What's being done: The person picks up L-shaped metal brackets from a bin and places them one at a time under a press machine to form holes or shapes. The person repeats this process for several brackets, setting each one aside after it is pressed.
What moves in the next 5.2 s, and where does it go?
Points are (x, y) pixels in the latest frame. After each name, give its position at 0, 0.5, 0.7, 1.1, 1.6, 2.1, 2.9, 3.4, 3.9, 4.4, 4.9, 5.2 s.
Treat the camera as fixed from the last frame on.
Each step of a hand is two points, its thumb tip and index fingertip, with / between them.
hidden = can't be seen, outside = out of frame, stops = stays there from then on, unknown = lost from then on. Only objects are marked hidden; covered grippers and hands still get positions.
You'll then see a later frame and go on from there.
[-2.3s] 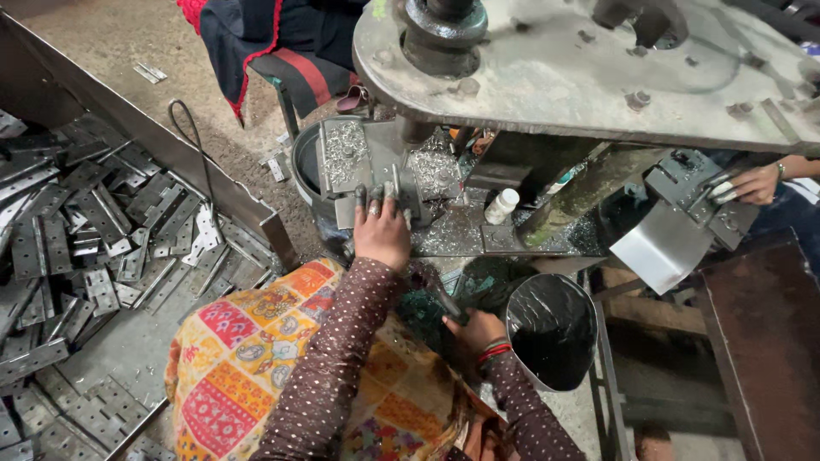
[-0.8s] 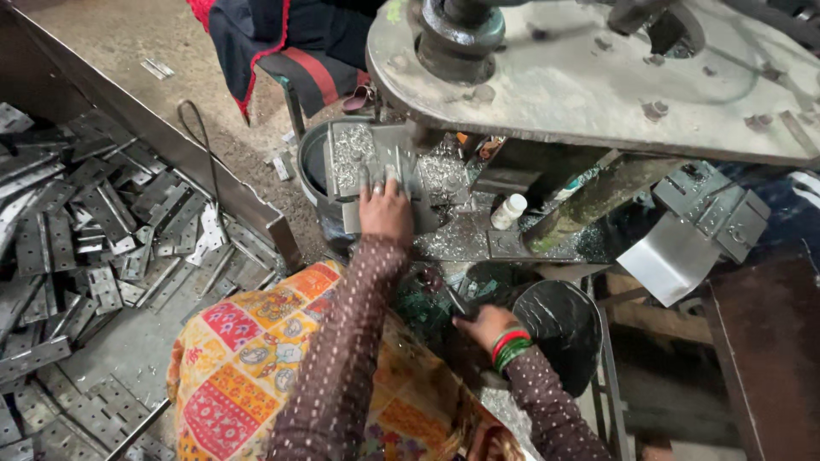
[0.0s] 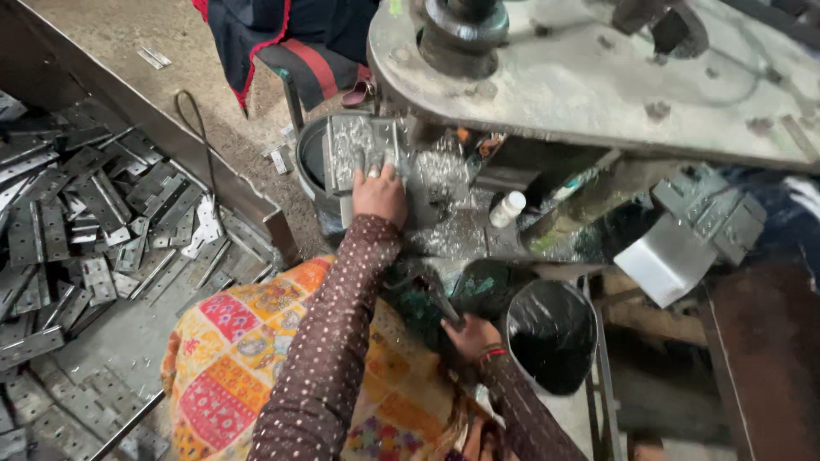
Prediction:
metal press lever with dark grip: (446, 309) (464, 290) (467, 279) (478, 281) (479, 281) (456, 288) (456, 292) (455, 294) (449, 294) (447, 300) (449, 304) (455, 285)
perforated steel hinge bracket: hidden hidden outside outside (14, 331) (287, 205) (395, 183) (391, 176) (394, 168) (391, 155) (389, 143) (403, 187)
left hand: (399, 184)/(396, 186) (302, 209)/(300, 199) (90, 268)/(80, 262) (17, 323)/outside (52, 335)/(47, 326) (296, 240)/(292, 217) (408, 208)/(399, 194) (402, 210)/(396, 195) (400, 195)/(396, 188) (399, 192)/(394, 188) (395, 179)/(394, 177) (413, 232)/(411, 212)
right hand: (445, 325)/(463, 329) (457, 311)/(479, 311) (463, 298)/(479, 298) (466, 304)/(477, 303) (474, 300)/(495, 299) (453, 305)/(476, 307) (455, 311)/(478, 314) (453, 315)/(476, 316) (448, 311)/(472, 313) (446, 314)/(469, 317) (445, 316)/(466, 319) (452, 307)/(478, 310)

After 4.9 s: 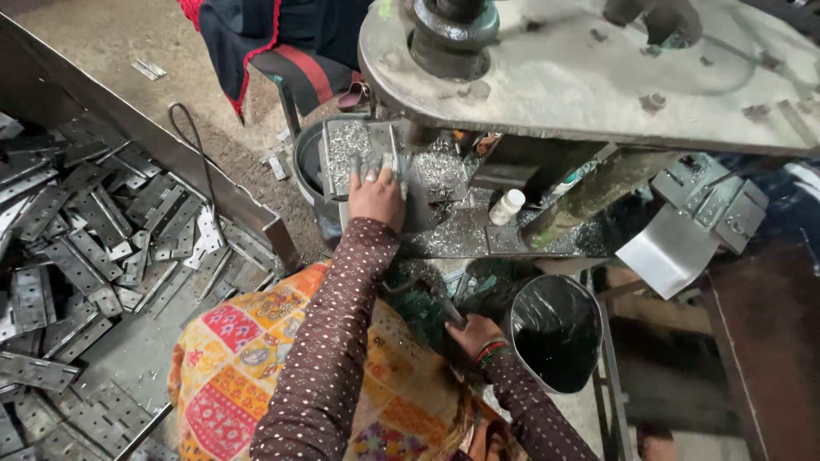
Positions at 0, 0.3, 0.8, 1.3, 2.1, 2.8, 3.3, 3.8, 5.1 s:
metal press lever with dark grip: (451, 310) (456, 291) (456, 291) (457, 298) (456, 301) (458, 291) (452, 307) (452, 309) (451, 281)
perforated steel hinge bracket: (387, 154) (400, 195) (398, 186) (395, 212) (392, 188) (388, 170) (388, 165) (389, 158) hidden
left hand: (394, 188)/(393, 186) (413, 240)/(411, 220) (421, 195)/(414, 186) (411, 243)/(394, 216) (403, 214)/(399, 199) (397, 188)/(393, 180) (398, 201)/(397, 198) (398, 190)/(398, 189) (400, 217)/(400, 212)
right hand: (447, 322)/(468, 325) (454, 313)/(480, 316) (454, 312)/(476, 316) (453, 316)/(477, 320) (455, 316)/(475, 315) (460, 317)/(483, 316) (451, 320)/(467, 322) (447, 328)/(462, 326) (447, 299)/(470, 295)

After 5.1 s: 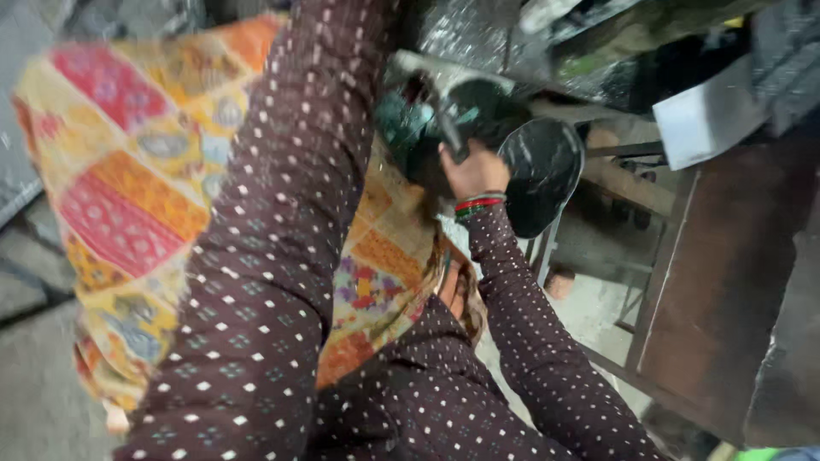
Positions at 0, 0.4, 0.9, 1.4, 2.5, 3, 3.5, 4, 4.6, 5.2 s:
metal press lever with dark grip: (448, 131) (448, 161) (475, 163) (477, 145) hidden (472, 160) (487, 158) (484, 160) (479, 163) (485, 149)
left hand: (410, 14)/(409, 7) outside (404, 25)/(409, 4) (227, 46)/(215, 1) (318, 27)/outside (332, 64)/outside (271, 4)/outside unknown
right hand: (439, 152)/(465, 154) (439, 182)/(458, 186) (466, 190)/(496, 183) (484, 183)/(511, 166) (484, 171)/(504, 155) (488, 181)/(505, 166) (494, 190)/(515, 180) (491, 194)/(515, 180) (487, 189)/(507, 178) (496, 173)/(516, 165)

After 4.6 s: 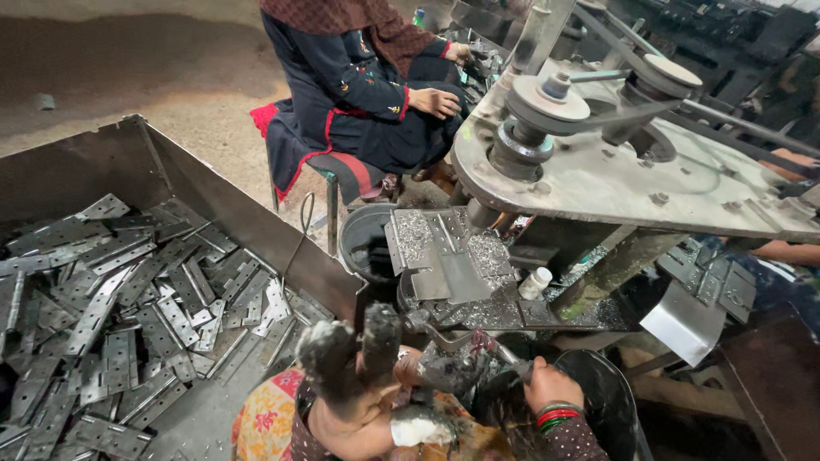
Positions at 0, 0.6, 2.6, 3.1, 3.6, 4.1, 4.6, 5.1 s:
perforated steel hinge bracket: hidden hidden (118, 326) (117, 335) (120, 335) (380, 295) (452, 276) (465, 280)
left hand: (426, 420)/(387, 311) (439, 393)/(420, 307) (97, 347)/(92, 331) (101, 350)/(103, 328) (135, 357)/(137, 346) (359, 330)/(364, 316) (448, 301)/(447, 280) (481, 314)/(479, 276)

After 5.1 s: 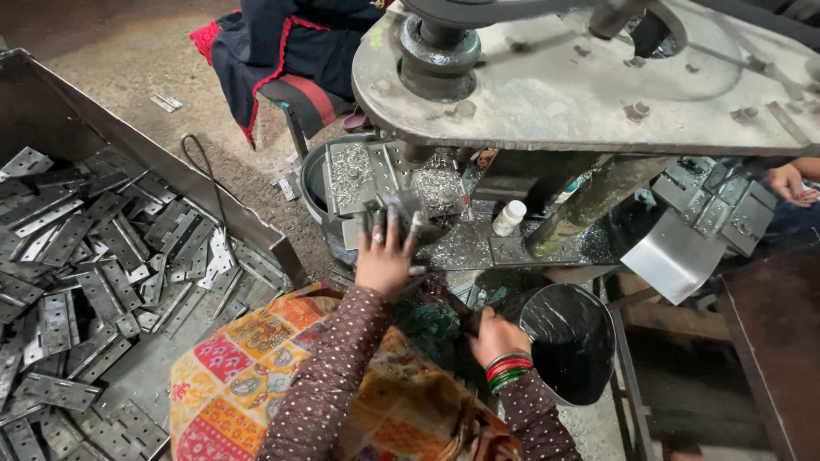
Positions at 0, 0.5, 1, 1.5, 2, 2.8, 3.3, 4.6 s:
metal press lever with dark grip: (465, 312) (463, 313) (463, 315) (452, 329) (451, 324) (456, 329) (454, 326) (435, 310)
perforated steel hinge bracket: (396, 220) (395, 221) (397, 220) (387, 210) (387, 196) (387, 192) (383, 173) (362, 235)
left hand: (417, 258)/(412, 213) (400, 257)/(406, 230) (410, 250)/(398, 235) (398, 236)/(388, 217) (394, 223)/(389, 213) (393, 225)/(391, 219) (391, 211)/(389, 210) (376, 255)/(361, 227)
right hand: (469, 338)/(488, 322) (469, 334)/(487, 319) (462, 336)/(485, 320) (449, 337)/(471, 320) (450, 340)/(469, 335) (458, 346)/(480, 341) (452, 339)/(473, 331) (446, 340)/(461, 340)

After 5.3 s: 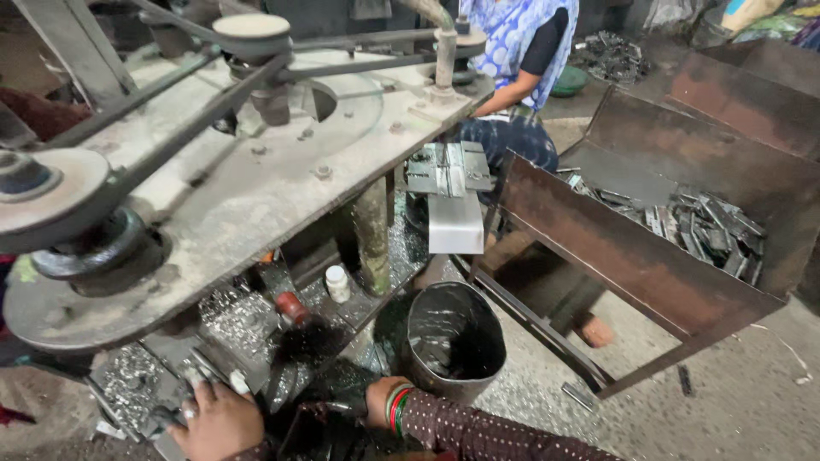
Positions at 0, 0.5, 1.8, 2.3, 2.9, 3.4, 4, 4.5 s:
metal press lever with dark grip: (341, 407) (342, 409) (346, 398) (353, 380) (353, 387) (352, 382) (367, 386) (365, 383)
perforated steel hinge bracket: (209, 376) (210, 378) (205, 376) (196, 361) (204, 364) (203, 366) (210, 361) (194, 356)
left hand: (237, 392)/(213, 384) (231, 398)/(213, 389) (224, 382)/(216, 381) (238, 381)/(224, 373) (236, 382)/(227, 376) (236, 380)/(229, 368) (247, 383)/(235, 374) (226, 383)/(216, 367)
right hand: (363, 421)/(379, 407) (365, 425)/(375, 413) (364, 413)/(379, 398) (369, 398)/(385, 382) (369, 404)/(380, 387) (369, 397)/(382, 379) (384, 403)/(396, 386) (378, 402)/(389, 384)

